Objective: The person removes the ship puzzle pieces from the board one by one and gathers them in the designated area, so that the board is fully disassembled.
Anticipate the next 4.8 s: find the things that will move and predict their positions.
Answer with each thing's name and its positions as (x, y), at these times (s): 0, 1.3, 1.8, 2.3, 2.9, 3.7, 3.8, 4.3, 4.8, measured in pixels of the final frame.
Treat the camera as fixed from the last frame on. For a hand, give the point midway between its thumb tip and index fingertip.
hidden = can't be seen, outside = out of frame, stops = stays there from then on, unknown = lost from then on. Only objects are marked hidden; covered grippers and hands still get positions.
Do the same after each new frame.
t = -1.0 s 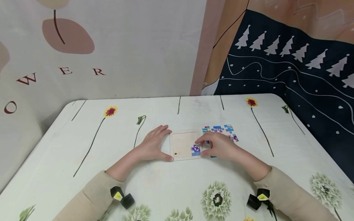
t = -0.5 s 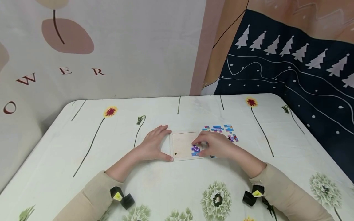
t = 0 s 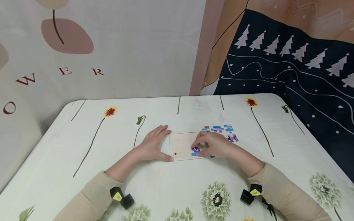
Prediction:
purple and blue puzzle piece: (196, 150) (196, 149) (200, 148) (213, 142) (231, 143) (239, 148) stops
right hand: (189, 153) (190, 149) (195, 146) (207, 141) (225, 141) (235, 144) stops

